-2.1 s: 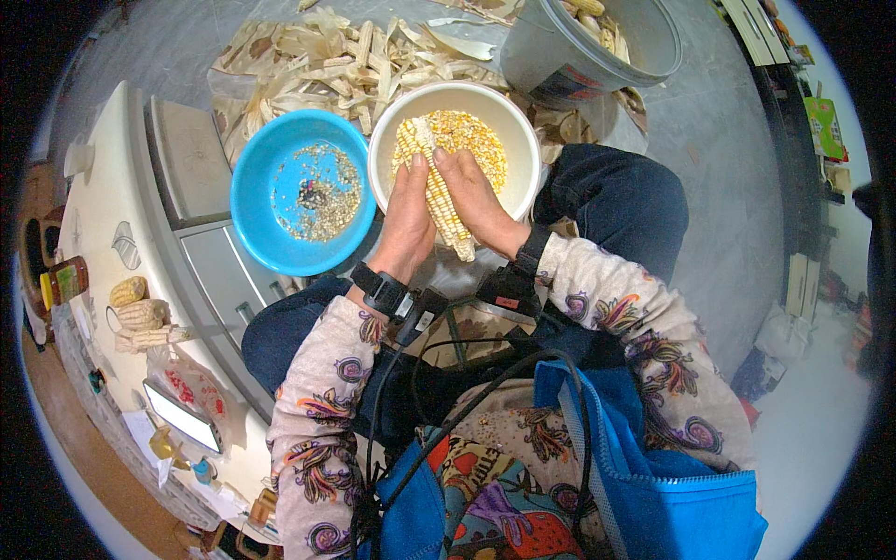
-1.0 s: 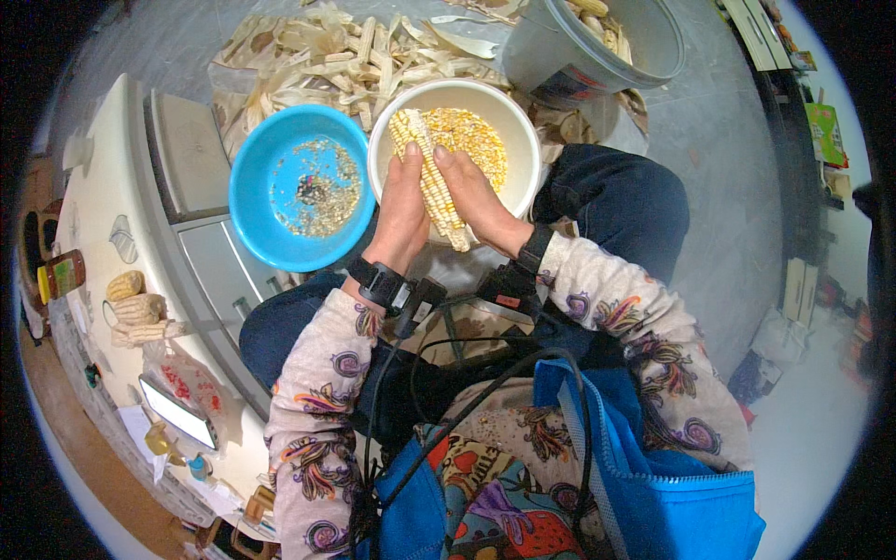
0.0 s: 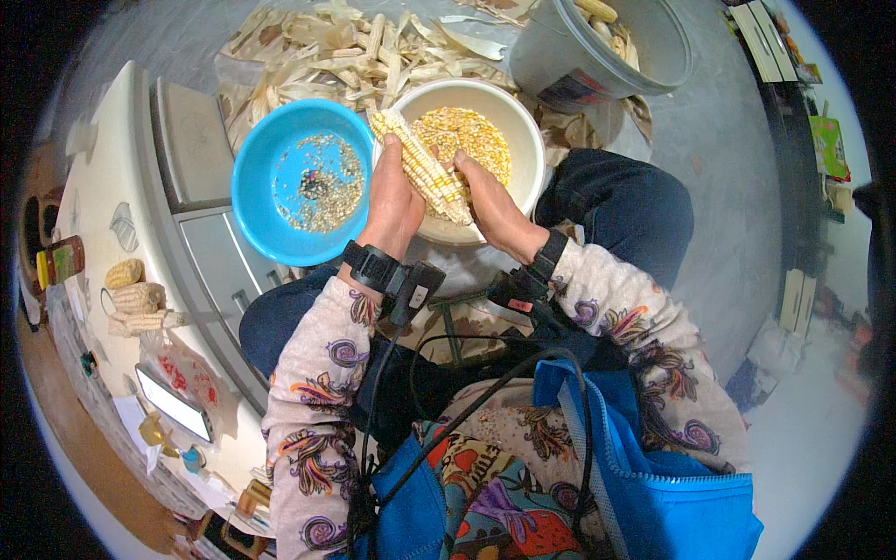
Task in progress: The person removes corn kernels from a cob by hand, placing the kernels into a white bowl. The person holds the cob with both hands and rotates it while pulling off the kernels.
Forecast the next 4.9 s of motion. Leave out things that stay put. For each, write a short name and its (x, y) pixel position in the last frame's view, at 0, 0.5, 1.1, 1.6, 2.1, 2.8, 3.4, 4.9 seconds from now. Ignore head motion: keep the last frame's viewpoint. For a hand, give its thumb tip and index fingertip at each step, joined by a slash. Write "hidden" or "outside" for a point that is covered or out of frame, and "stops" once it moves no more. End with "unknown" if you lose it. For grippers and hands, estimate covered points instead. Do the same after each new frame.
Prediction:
left hand: (387, 137)/(414, 129) (425, 145)/(415, 134) (407, 142)/(413, 134) (410, 142)/(420, 136) (409, 142)/(418, 133) (410, 143)/(422, 139) (414, 145)/(429, 144) (411, 144)/(435, 150)
right hand: (459, 155)/(439, 171) (450, 155)/(430, 163) (443, 162)/(436, 175) (443, 166)/(437, 175) (433, 171)/(440, 177) (448, 172)/(442, 184) (461, 146)/(457, 157) (459, 168)/(464, 183)

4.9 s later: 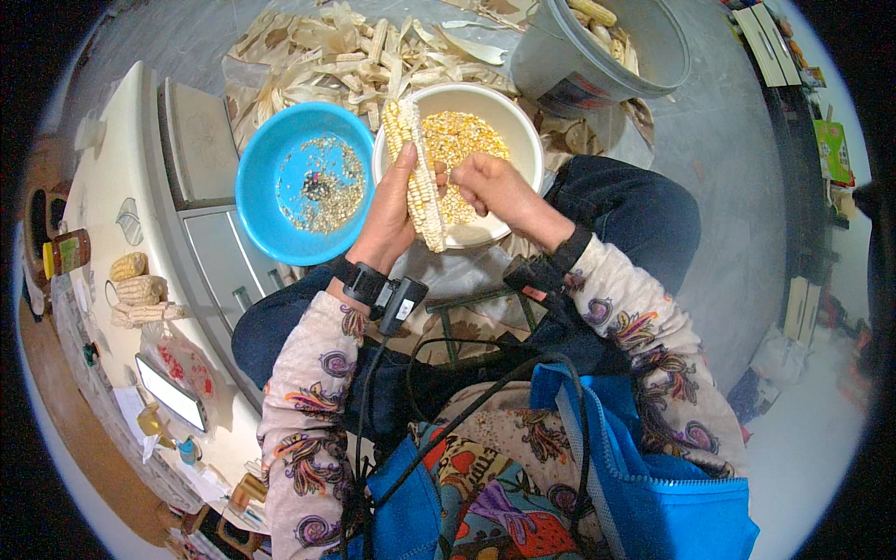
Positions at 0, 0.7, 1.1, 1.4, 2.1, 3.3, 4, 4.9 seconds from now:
yellow corn cob: (417, 174) (417, 173) (437, 184) (434, 188) (436, 189) (444, 181) (449, 172) (446, 184)
left hand: (406, 147)/(430, 153) (394, 143)/(426, 151) (416, 156)/(441, 158) (410, 165)/(432, 165) (417, 163)/(439, 166) (444, 175)/(430, 153) (455, 183)/(428, 147) (453, 177)/(423, 147)
right hand: (453, 170)/(458, 185) (477, 185)/(483, 187) (434, 154)/(456, 160) (429, 157)/(443, 169) (443, 164)/(444, 176) (478, 121)/(459, 145) (473, 114)/(463, 128) (464, 130)/(463, 144)

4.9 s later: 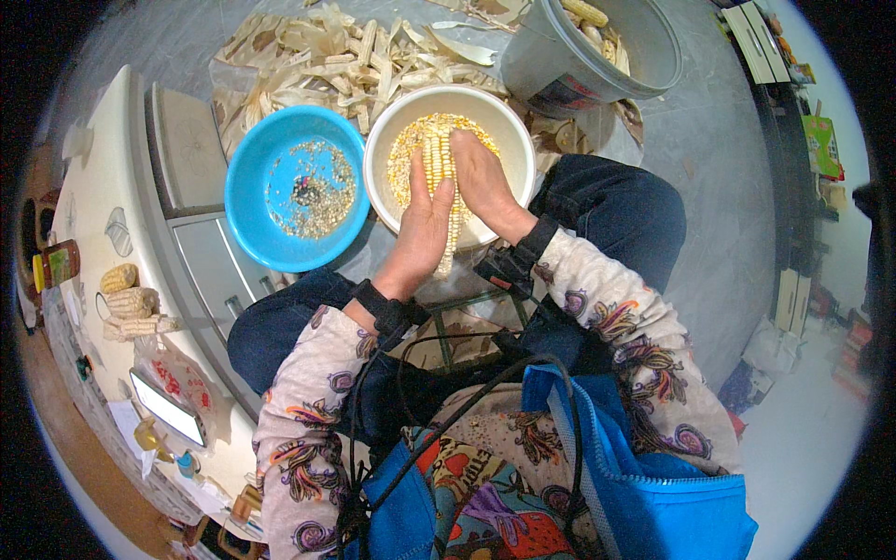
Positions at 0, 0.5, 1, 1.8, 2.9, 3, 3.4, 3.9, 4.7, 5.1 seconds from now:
yellow corn cob: (441, 189) (437, 184) (437, 195) (437, 189) (412, 173) (416, 174) (419, 176) (420, 176) (425, 176) (430, 178)
left hand: (448, 182)/(417, 152) (444, 188)/(412, 150) (436, 177)/(405, 145) (426, 168)/(404, 143) (380, 152)/(410, 146) (385, 155)/(410, 147) (389, 157)/(409, 146) (402, 154)/(402, 140) (411, 152)/(407, 139) (414, 152)/(408, 137)
right hand: (458, 134)/(456, 147) (456, 127)/(453, 149) (442, 145)/(446, 164) (445, 152)/(443, 164) (429, 166)/(427, 180) (428, 167)/(431, 177) (437, 166)/(434, 177) (429, 171)/(434, 182) (435, 165)/(430, 176) (440, 162)/(432, 178)

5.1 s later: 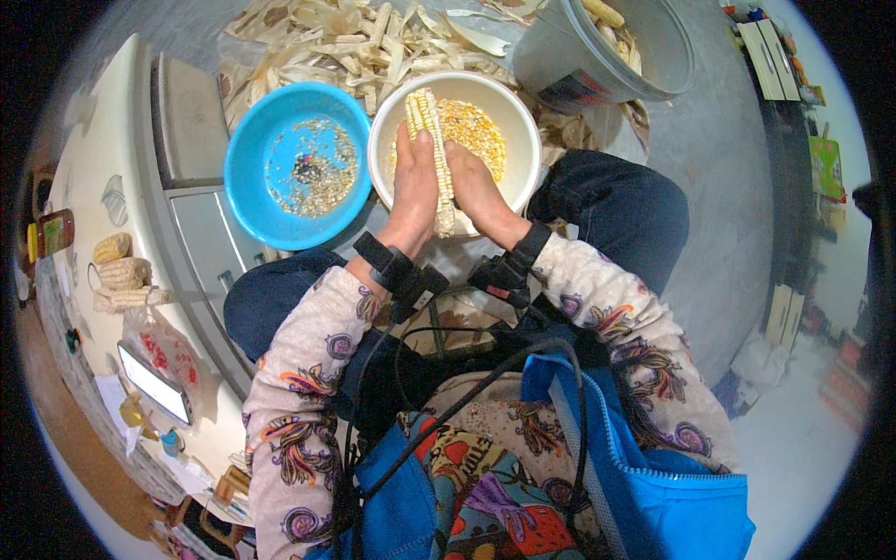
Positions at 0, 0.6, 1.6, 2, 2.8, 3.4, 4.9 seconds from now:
yellow corn cob: (437, 161) (425, 153) (424, 152) (425, 151) (429, 138) (456, 150) (493, 182)
left hand: (423, 133)/(417, 118) (407, 131)/(403, 116) (403, 127)/(413, 118) (400, 126)/(418, 120) (438, 123)/(421, 119) (391, 104)/(412, 96) (452, 142)/(461, 148)
right hand: (448, 145)/(438, 161) (443, 150)/(441, 160) (440, 155)/(441, 161) (442, 154)/(435, 159) (454, 145)/(433, 149) (484, 139)/(439, 177) (501, 176)/(507, 199)

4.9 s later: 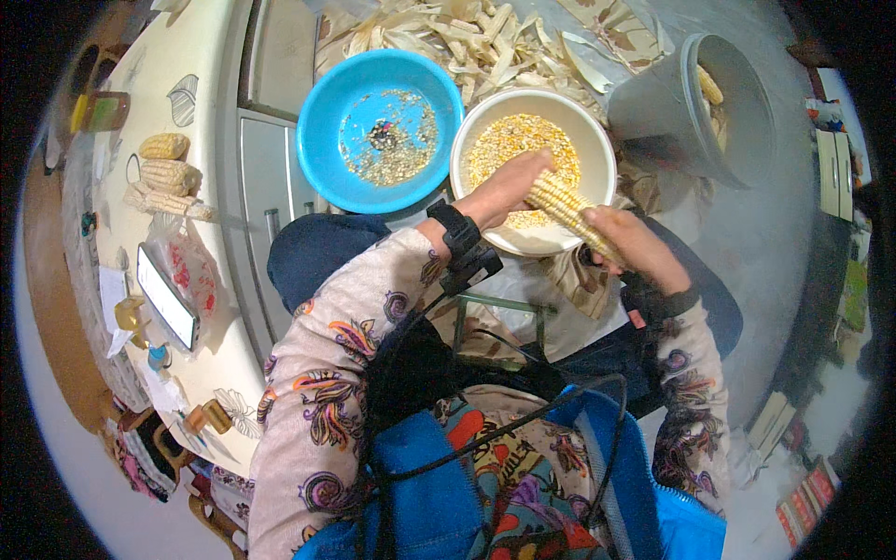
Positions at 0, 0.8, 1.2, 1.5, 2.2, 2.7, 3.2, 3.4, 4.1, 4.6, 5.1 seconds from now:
yellow corn cob: (574, 214) (556, 231) (544, 222) (539, 215) (533, 223) (544, 212) (547, 200) (544, 208) (542, 227) (551, 217) (541, 226)
left hand: (548, 163)/(553, 172) (534, 182)/(541, 188) (533, 170)/(541, 172) (523, 158)/(531, 169) (521, 168)/(526, 182) (516, 145)/(540, 165) (527, 138)/(543, 147) (537, 147)/(543, 151) (538, 166)/(536, 180) (523, 142)/(539, 152) (525, 160)/(531, 171)
right hand: (586, 213)/(581, 235) (573, 231)/(572, 248) (560, 226)/(553, 241) (552, 225)/(551, 231) (547, 236)/(543, 242) (561, 232)/(562, 231) (564, 216)/(550, 217) (556, 218)/(541, 219) (553, 218)/(539, 241) (575, 208)/(548, 236) (560, 216)/(532, 244)

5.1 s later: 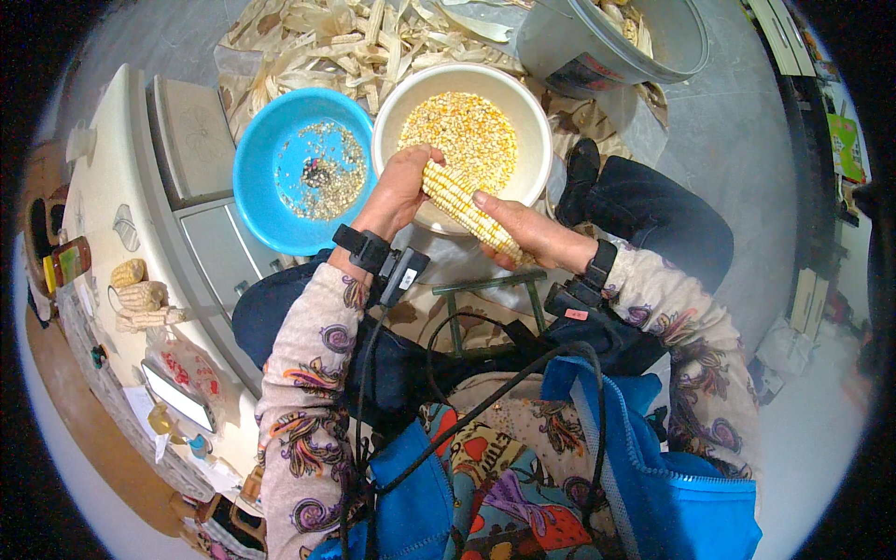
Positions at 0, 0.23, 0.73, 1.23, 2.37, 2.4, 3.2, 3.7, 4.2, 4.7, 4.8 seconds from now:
yellow corn cob: (470, 207) (469, 205) (478, 210) (482, 211) (483, 196) (484, 196) (482, 205) (484, 203) (480, 194) stops
left hand: (431, 148)/(443, 156) (431, 140)/(446, 154) (439, 149)/(449, 162) (435, 145)/(452, 156) (422, 133)/(448, 132) (423, 133)/(448, 132) (437, 144)/(449, 137) (432, 137)/(458, 135) (427, 134)/(451, 125) (435, 134)/(454, 126) (434, 136)/(452, 127)
right hand: (479, 192)/(466, 228) (481, 189)/(471, 221) (482, 188)/(474, 225) (486, 190)/(479, 225) (502, 178)/(482, 217) (502, 177)/(481, 215) (475, 176)/(465, 211) (476, 176)/(470, 208) (471, 185)/(473, 191) (473, 189)/(483, 179) (474, 189)/(482, 176)

